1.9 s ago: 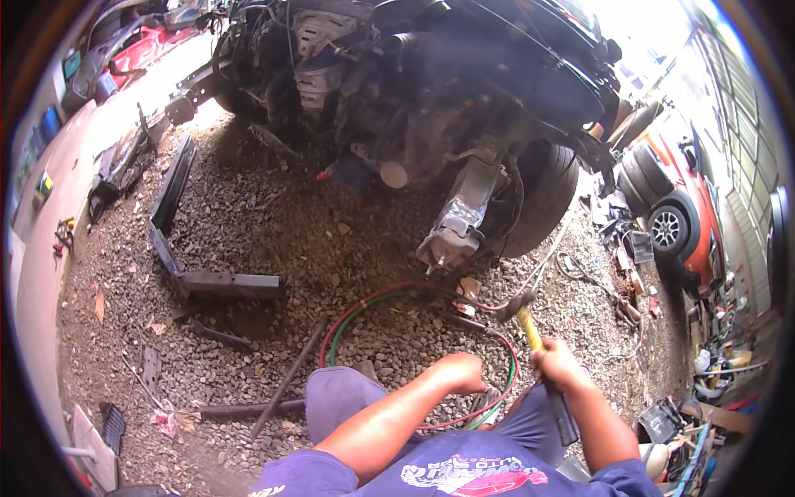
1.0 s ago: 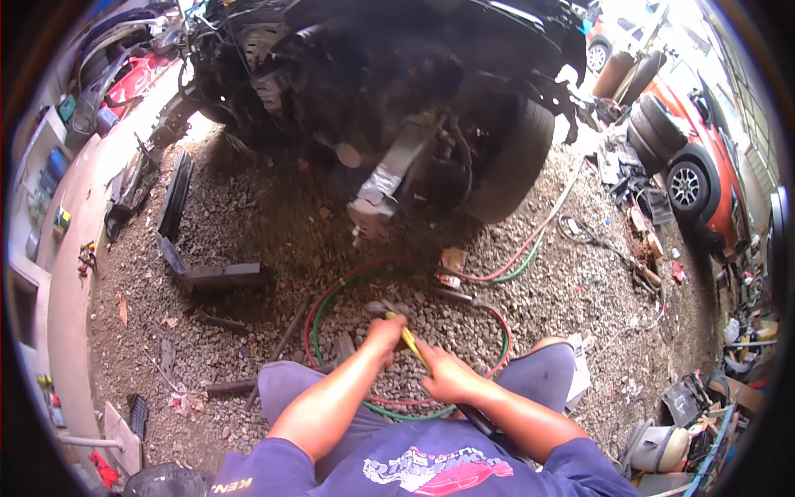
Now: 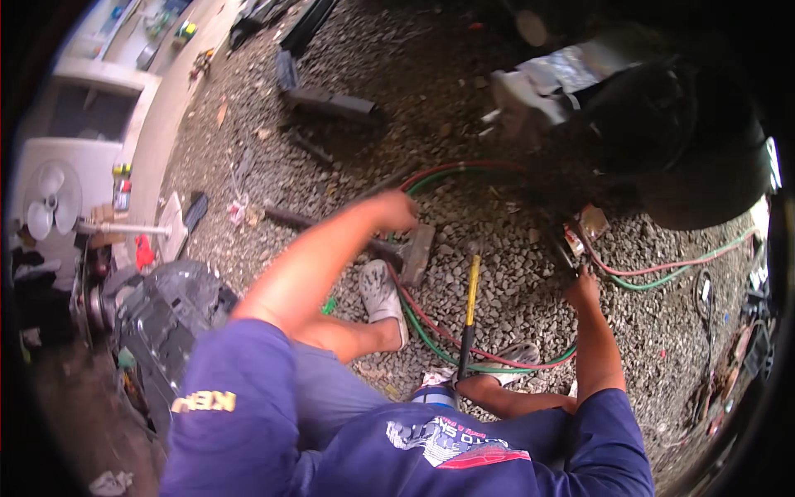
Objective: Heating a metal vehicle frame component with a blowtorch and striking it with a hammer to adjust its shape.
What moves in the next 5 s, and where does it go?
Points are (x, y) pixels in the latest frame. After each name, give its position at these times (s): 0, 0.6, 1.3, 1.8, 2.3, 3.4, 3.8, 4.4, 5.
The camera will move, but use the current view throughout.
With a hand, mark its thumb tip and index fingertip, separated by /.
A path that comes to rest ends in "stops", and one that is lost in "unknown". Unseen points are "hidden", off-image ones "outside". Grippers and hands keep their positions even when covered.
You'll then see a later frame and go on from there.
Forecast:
metal gas blowtorch with hoses: (566, 256) (549, 265) (396, 268) (453, 282) (456, 269) (437, 274) (438, 276) (468, 270) (543, 283)
green lighter: (328, 306) (336, 298) (209, 242) (233, 251) (263, 200) (261, 206) (267, 210) (275, 202) (409, 263)
left hand: (407, 226)/(404, 218) (339, 306)/(336, 295) (254, 173)/(273, 159) (281, 112)/(323, 113) (323, 110)/(329, 108) (299, 117)/(329, 127) (305, 121)/(334, 130) (289, 111)/(342, 130) (423, 164)/(443, 203)
right hand: (564, 287)/(582, 263) (546, 317)/(553, 307) (403, 390)/(427, 373) (431, 411)/(453, 390) (433, 403)/(454, 389) (424, 401)/(445, 383) (424, 405)/(446, 385) (436, 403)/(459, 388) (466, 420)/(533, 372)

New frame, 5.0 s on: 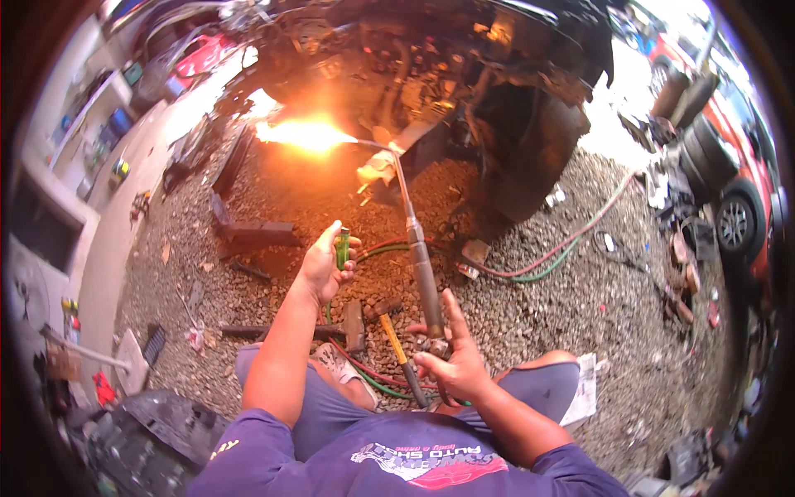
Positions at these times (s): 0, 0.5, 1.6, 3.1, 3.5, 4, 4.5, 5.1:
metal gas blowtorch with hoses: (419, 251) (477, 247) (426, 187) (397, 165) (363, 160) (337, 158) (373, 152) (320, 137)
green lighter: (342, 247) (337, 263) (359, 329) (118, 415) (89, 314) (67, 301) (77, 299) (99, 347)
left hand: (338, 221)/(354, 242) (349, 265)/(345, 272) (364, 328)/(360, 331) (120, 424)/(121, 424) (92, 325)/(92, 327) (72, 312)/(69, 313) (82, 307)/(78, 310) (102, 351)/(102, 357)
right hand: (422, 354)/(442, 300) (446, 336)/(447, 343) (426, 255)/(454, 251) (375, 249)/(404, 236) (314, 246)/(335, 235) (273, 247)/(289, 235) (281, 256)/(301, 244) (303, 197)/(324, 213)

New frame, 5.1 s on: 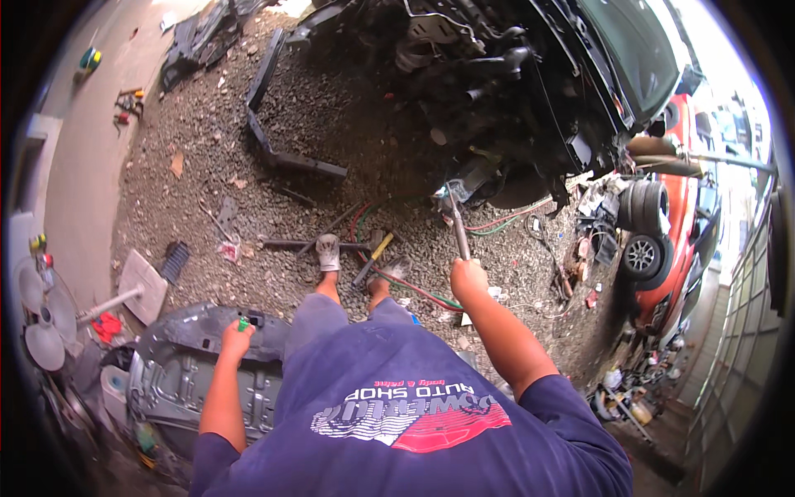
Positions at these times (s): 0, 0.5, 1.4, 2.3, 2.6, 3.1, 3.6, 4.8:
metal gas blowtorch with hoses: (457, 221) (454, 219) (457, 223) (482, 261) (478, 260) (462, 253) (455, 248) (461, 243)
green lighter: (244, 326) (241, 343) (239, 320) (279, 232) (545, 166) hidden hidden hidden
left hand: (253, 328)/(250, 331) (252, 346)/(250, 348) (250, 321)/(247, 324) (287, 238)/(281, 226) (541, 167)/(561, 166) (587, 152)/(595, 137) (589, 139)/(592, 130) (586, 162)/(592, 152)
right hand: (459, 267)/(460, 269) (455, 264)/(459, 263) (457, 265)/(460, 270) (456, 300)/(458, 294) (453, 298)/(455, 292) (449, 292)/(448, 286) (451, 292)/(449, 284) (457, 291)/(455, 285)

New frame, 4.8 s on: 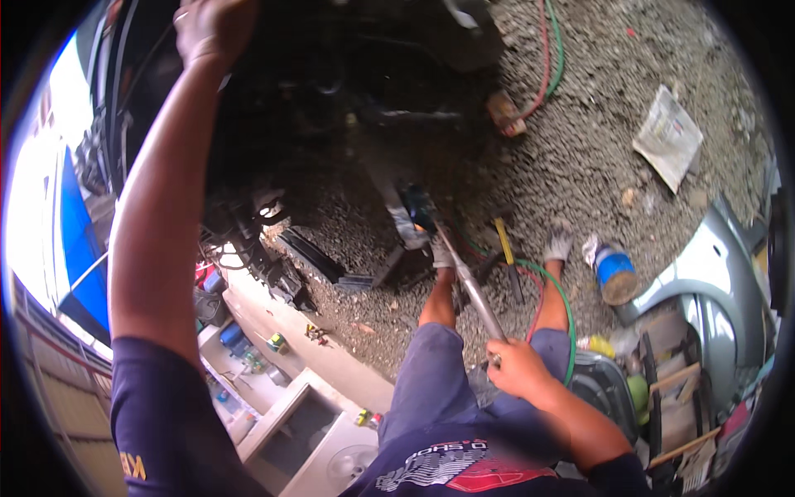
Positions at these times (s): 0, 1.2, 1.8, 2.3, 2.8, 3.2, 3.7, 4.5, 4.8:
metal gas blowtorch with hoses: (466, 276) (456, 314) (425, 317) (453, 309) (442, 326) (373, 328) (439, 440) (384, 453) (353, 354)
green lighter: hidden hidden hidden (106, 182) (292, 322) (326, 345) (345, 382) (344, 394) (337, 398)
left hand: outside (289, 151)/(277, 138) (94, 182)/(93, 180) (109, 179)/(104, 176) (293, 323)/(293, 313) (326, 350)/(329, 343) (347, 387)/(347, 381) (348, 400)/(347, 395) (341, 401)/(341, 398)
right hand: (494, 365)/(492, 354) (449, 378)/(454, 374) (429, 379)/(433, 377) (451, 374)/(459, 369) (441, 400)/(445, 403) (398, 409)/(396, 403) (446, 484)/(449, 484) (413, 487)/(413, 482) (381, 398)/(390, 393)

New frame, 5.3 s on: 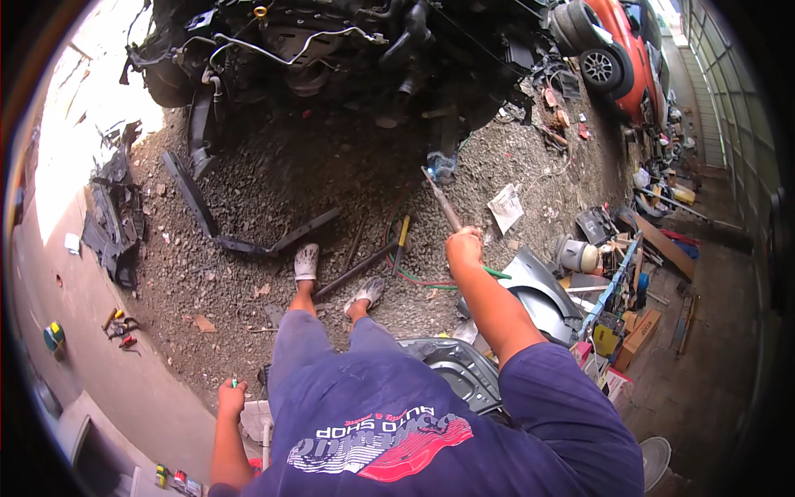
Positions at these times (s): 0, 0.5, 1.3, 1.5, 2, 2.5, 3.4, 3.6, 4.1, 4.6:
metal gas blowtorch with hoses: (445, 205) (447, 207) (444, 208) (443, 207) (446, 210) (460, 217) (476, 209) (465, 213) stops
green lighter: (235, 384) (219, 372) (226, 377) (228, 380) (222, 370) (219, 356) hidden hidden hidden hidden
left hand: (246, 384)/(244, 382) (230, 374)/(228, 371) (239, 378)/(237, 375) (240, 381)/(238, 378) (234, 372)/(232, 368) (233, 356)/(231, 355) unknown
right hand: (460, 239)/(472, 233) (459, 243)/(471, 241) (454, 242)/(467, 242) (452, 240)/(465, 240) (451, 247)/(460, 245) (455, 260)/(453, 254) (479, 255)/(480, 246) stops

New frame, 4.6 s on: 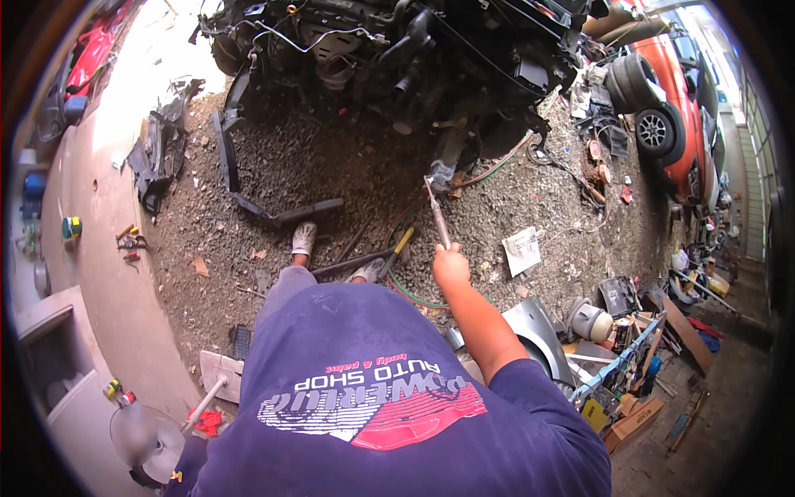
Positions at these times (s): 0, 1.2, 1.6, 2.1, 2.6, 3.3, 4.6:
green lighter: hidden (221, 309) (235, 313) (230, 313) (226, 326) (227, 317) (226, 319)

